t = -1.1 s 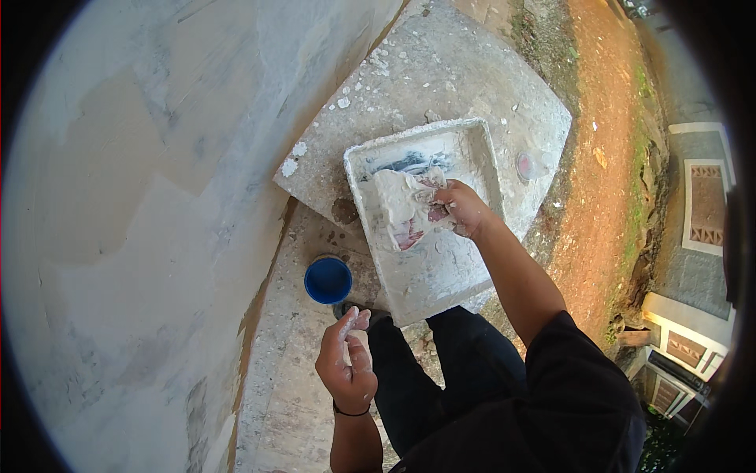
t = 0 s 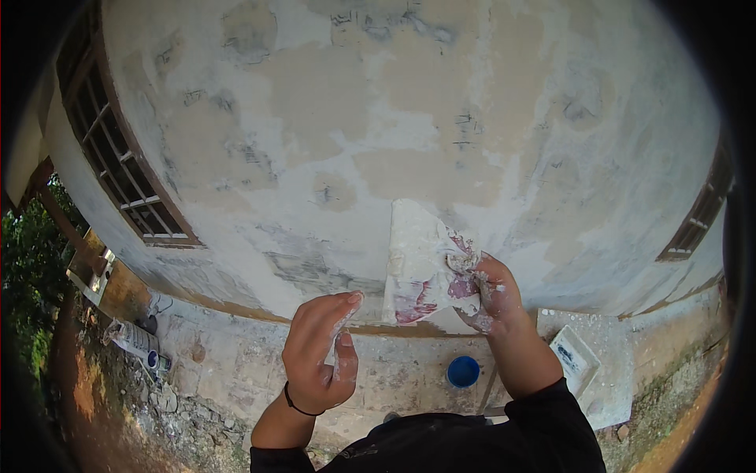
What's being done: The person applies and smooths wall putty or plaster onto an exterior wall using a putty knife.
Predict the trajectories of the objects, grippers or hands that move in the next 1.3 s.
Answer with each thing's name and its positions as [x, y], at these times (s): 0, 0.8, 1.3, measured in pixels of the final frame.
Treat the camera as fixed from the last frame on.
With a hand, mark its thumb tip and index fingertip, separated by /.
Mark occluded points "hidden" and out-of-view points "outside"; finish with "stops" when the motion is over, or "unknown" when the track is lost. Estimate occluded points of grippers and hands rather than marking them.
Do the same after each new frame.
putty-covered red putty knife: [428, 265] [166, 170] [157, 58]
thin flat scraper blade: [335, 337] [122, 238] [125, 118]
left hand: [343, 339]/[355, 300] [131, 271]/[122, 216] [126, 141]/[125, 109]
right hand: [469, 261]/[445, 247] [184, 145]/[169, 154] [166, 38]/[164, 41]

